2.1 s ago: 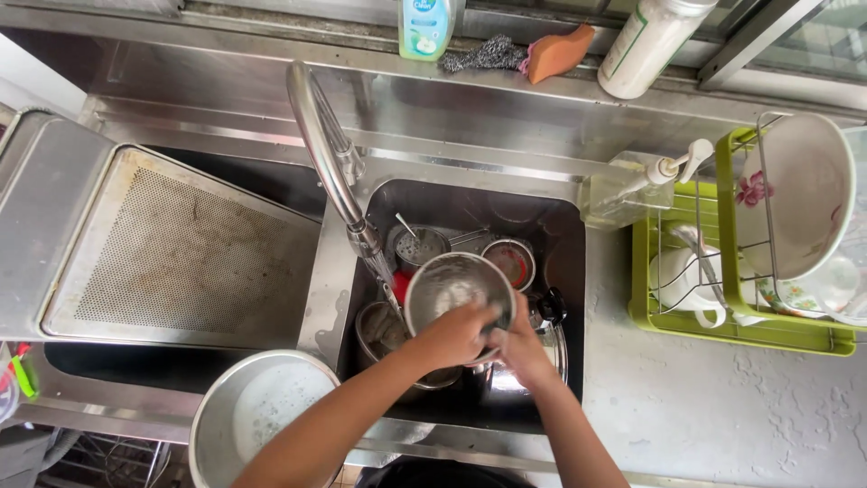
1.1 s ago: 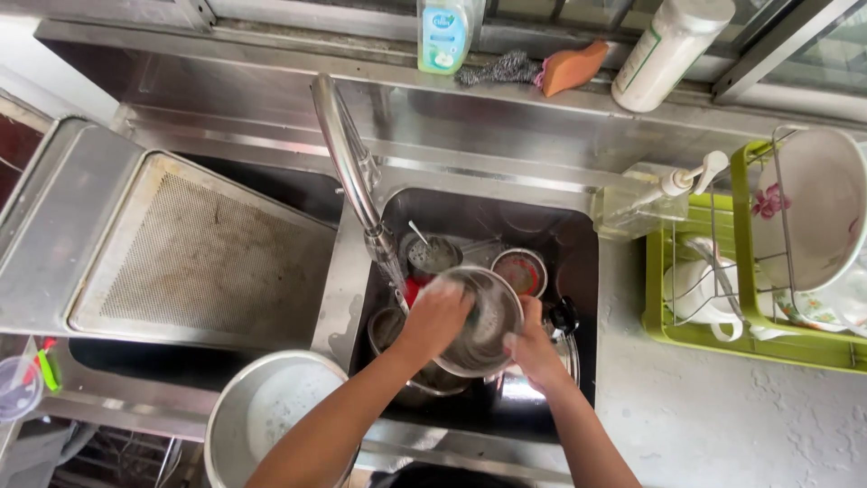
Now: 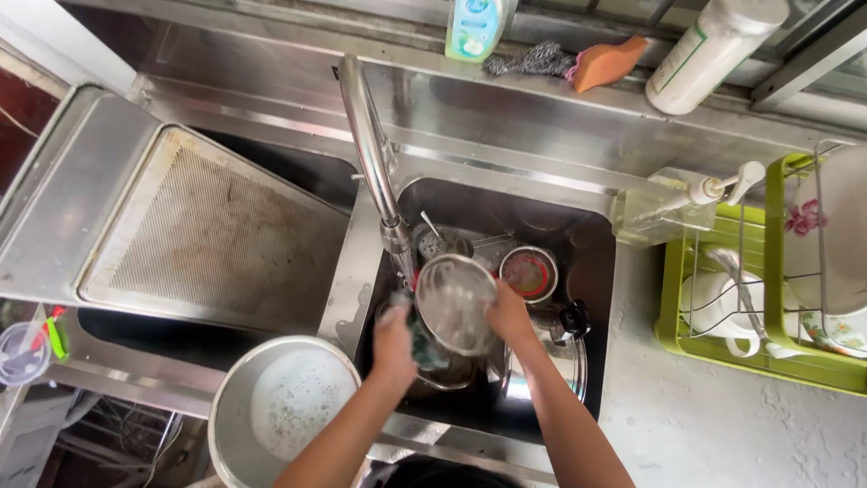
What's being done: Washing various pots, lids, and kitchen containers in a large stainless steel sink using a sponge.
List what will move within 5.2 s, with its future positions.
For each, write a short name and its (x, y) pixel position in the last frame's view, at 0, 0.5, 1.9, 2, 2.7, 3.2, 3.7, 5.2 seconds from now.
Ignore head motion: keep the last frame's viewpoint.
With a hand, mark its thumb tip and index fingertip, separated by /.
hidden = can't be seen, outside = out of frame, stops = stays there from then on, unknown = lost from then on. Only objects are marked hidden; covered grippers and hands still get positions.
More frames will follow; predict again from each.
green scouring sponge: (417, 339) (326, 394) (335, 380) (338, 380) (338, 385) (338, 398) (317, 383) (424, 286)
shallow steel bowl: (457, 305) (445, 324) (436, 331) (436, 331) hidden hidden hidden hidden
round steel food container: (527, 274) (527, 274) (470, 293) (452, 313) (439, 335) (448, 345) stops
clear lid with red rim: (527, 275) (527, 275) (470, 297) (453, 316) (440, 337) (449, 344) (444, 342) (486, 308)
left hand: (402, 303)/(417, 309) (329, 408)/(314, 394) (346, 404)/(323, 366) (346, 404)/(324, 365) (346, 411)/(320, 373) (353, 393)/(333, 387) (327, 367)/(319, 371) (410, 265)/(422, 272)
right hand: (484, 300)/(490, 287) (451, 307)/(472, 302) (480, 278)/(485, 271) (464, 295)/(465, 287) (446, 326)/(440, 316) (439, 379)/(423, 341) (435, 346)/(427, 331) (496, 322)/(498, 290)

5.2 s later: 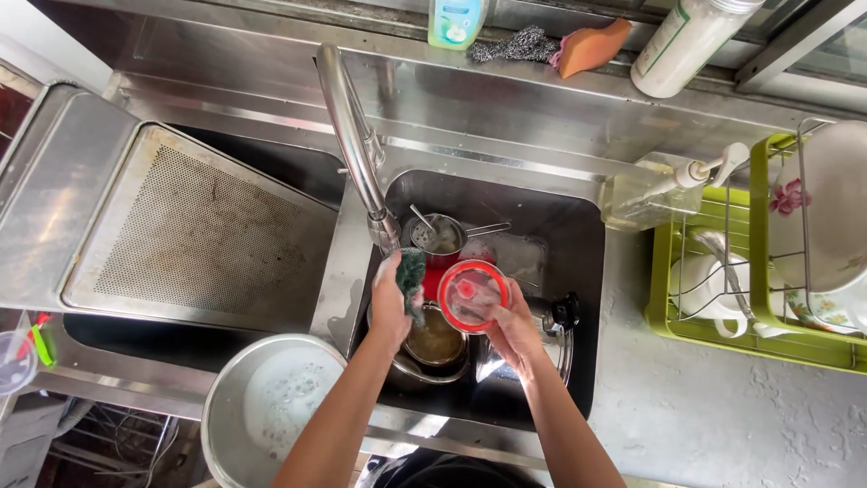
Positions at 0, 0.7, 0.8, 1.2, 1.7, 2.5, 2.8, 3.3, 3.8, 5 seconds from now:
green scouring sponge: (410, 275) (475, 297) (469, 289) (349, 321) (317, 386) (320, 375) (321, 374) stops
round steel food container: (435, 338) (435, 338) (435, 338) (435, 338) (435, 338) (429, 327) (426, 329) (429, 324) (415, 324) (421, 307)
clear lid with red rim: (473, 296) (474, 308) (468, 294) (502, 268) (426, 285) (340, 294) stops
left hand: (396, 254)/(408, 261) (475, 309)/(486, 301) (457, 285)/(467, 266) (348, 314)/(342, 307) (321, 408)/(307, 377) (312, 402)/(317, 361) (314, 402)/(315, 363) (317, 405)/(310, 358) (319, 404)/(311, 359) (312, 397)/(324, 357)
right hand: (483, 309)/(484, 278) (493, 323)/(465, 272) (484, 305)/(468, 266) (516, 265)/(517, 250) (448, 276)/(448, 266) (444, 307)/(436, 293) (435, 311)/(425, 301) (439, 306)/(434, 297) (431, 319)/(424, 303) (445, 322)/(435, 315)

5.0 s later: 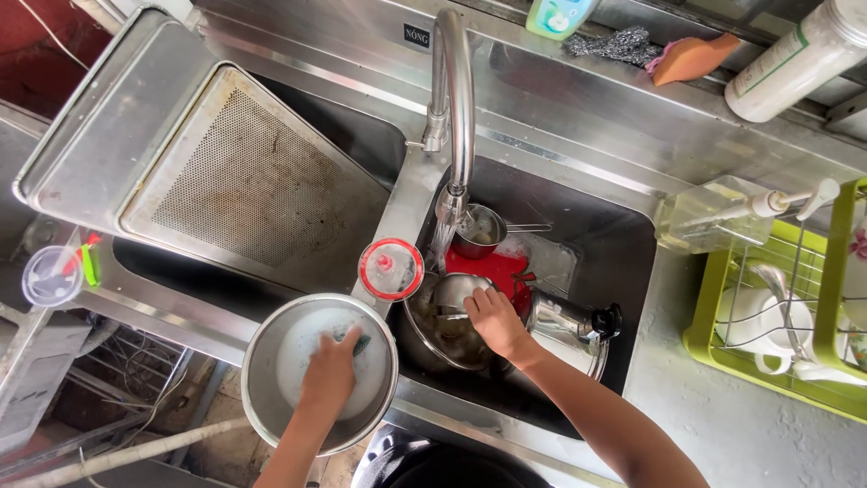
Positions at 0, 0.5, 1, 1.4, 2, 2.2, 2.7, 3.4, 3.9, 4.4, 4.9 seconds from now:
green scouring sponge: (356, 343) (340, 353) (514, 279) (506, 275) (525, 313) (545, 270) (497, 303) (371, 229) (301, 215) (345, 359) (354, 355)
shallow steel bowl: hidden (454, 327) (454, 327) (454, 327) (454, 327) (454, 327) (454, 327) (454, 327) (454, 327) (448, 318) (493, 283)
round steel food container: (459, 297) (496, 304) (504, 287) (517, 307) (537, 295) (524, 291) (545, 272) (395, 273) (383, 257) stops
left hand: (341, 368)/(357, 331) (350, 357)/(332, 351) (505, 315)/(515, 303) (514, 300)/(524, 283) (532, 319)/(531, 308) (547, 297)/(537, 268) (489, 280)/(480, 275) (384, 252)/(377, 226) (322, 216)/(310, 220) (338, 370)/(343, 345) (359, 367)/(352, 343)
right hand: (481, 316)/(474, 307) (519, 333)/(515, 326) (534, 315)/(538, 312) (539, 325)/(542, 309) (553, 313)/(559, 308) (516, 303)/(511, 298) (548, 273)/(538, 270) (425, 295)/(429, 268) (429, 268)/(425, 258) (468, 314)/(478, 302) (529, 309)/(523, 289)

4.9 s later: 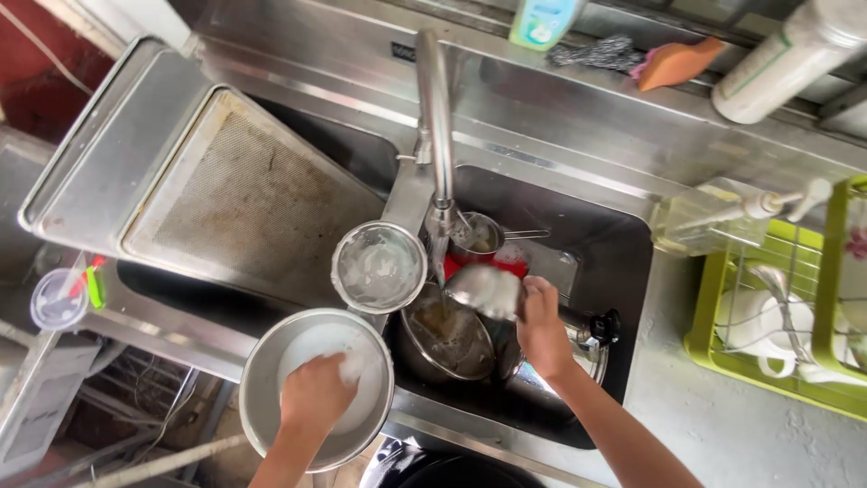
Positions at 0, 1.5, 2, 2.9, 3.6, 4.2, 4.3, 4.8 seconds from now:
green scouring sponge: (351, 367) hidden (513, 280) (380, 302) (290, 263) (242, 299) (254, 312) (336, 374)
shallow steel bowl: (485, 291) (492, 311) (513, 319) (437, 336) (363, 261) stops
small steel saucepan with wire handle: (475, 236) (475, 236) (475, 236) (475, 236) (475, 238) (470, 251) (469, 260) (456, 333)
metal spoon: (463, 221) (463, 221) (463, 221) (463, 221) (463, 221) (459, 220) (456, 238) (444, 342)
left hand: (356, 379)/(349, 355) (528, 335)/(530, 314) (521, 284)/(531, 264) (407, 302)/(399, 290) (320, 259)/(293, 258) (273, 292)/(254, 288) (280, 312)/(261, 300) (346, 395)/(329, 368)
right hand: (525, 315)/(517, 295) (529, 333)/(533, 312) (514, 329)/(510, 311) (467, 325)/(477, 315) (495, 245)/(508, 231) (492, 242)/(498, 242) (490, 246)/(495, 244) (460, 311)/(460, 304)

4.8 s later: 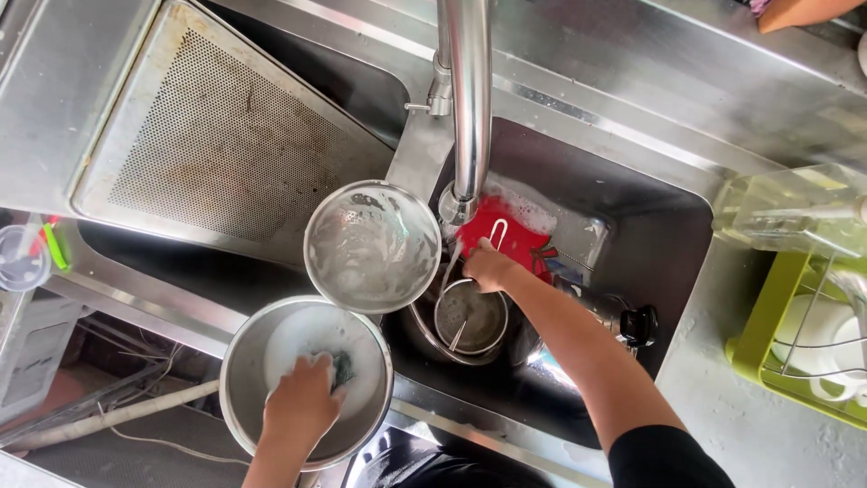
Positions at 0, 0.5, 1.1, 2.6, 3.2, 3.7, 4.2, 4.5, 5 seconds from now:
green scouring sponge: (335, 367) (336, 365) (335, 362) (538, 323) (518, 315) (357, 259) (317, 365) (343, 371) (337, 385)
small steel saucepan with wire handle: (470, 317) (459, 306) (459, 306) (459, 306) (459, 306) (459, 306) (462, 305) (464, 296) (489, 260)
metal spoon: (458, 335) (451, 323) (451, 323) (527, 382) (528, 383) (434, 320) (402, 282) stops
left hand: (346, 394)/(328, 359) (347, 384)/(327, 354) (347, 381)/(325, 353) (544, 329)/(543, 312) (526, 330)/(516, 284) (369, 264)/(347, 235) (325, 382)/(302, 351) (328, 395)/(323, 349) (323, 413)/(329, 358)
right hand: (476, 289)/(475, 280) (434, 297)/(442, 263) (462, 223)/(464, 225) (518, 335)/(513, 343) (524, 329)/(514, 335) (431, 328)/(415, 339) (464, 299)/(469, 298) (461, 330)/(460, 330) (510, 273)/(512, 270)

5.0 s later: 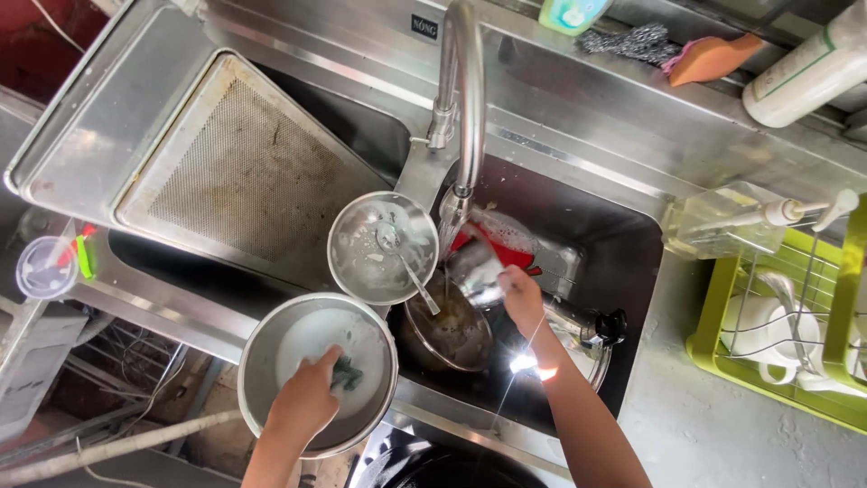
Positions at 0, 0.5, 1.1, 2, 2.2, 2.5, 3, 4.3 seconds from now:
green scouring sponge: (344, 371) (536, 321) (565, 271) (564, 250) (592, 286) (564, 260) (512, 261) (566, 294)
small steel saucepan with wire handle: (477, 270) (538, 277) (559, 295) (600, 287) (599, 272) (598, 269) (569, 279) (571, 281)
left hand: (331, 396)/(337, 348) (541, 347)/(537, 292) (584, 276)/(581, 279) (563, 260)/(567, 239) (600, 317)/(604, 271) (547, 283)/(558, 240) (527, 268)/(516, 263) (543, 310)/(573, 298)
right hand: (495, 279)/(496, 278) (574, 300)/(556, 301) (585, 329)/(584, 325) (630, 325)/(618, 297) (624, 308)/(607, 284) (610, 262)/(594, 256) (566, 356)/(547, 354) (562, 355)/(550, 354)

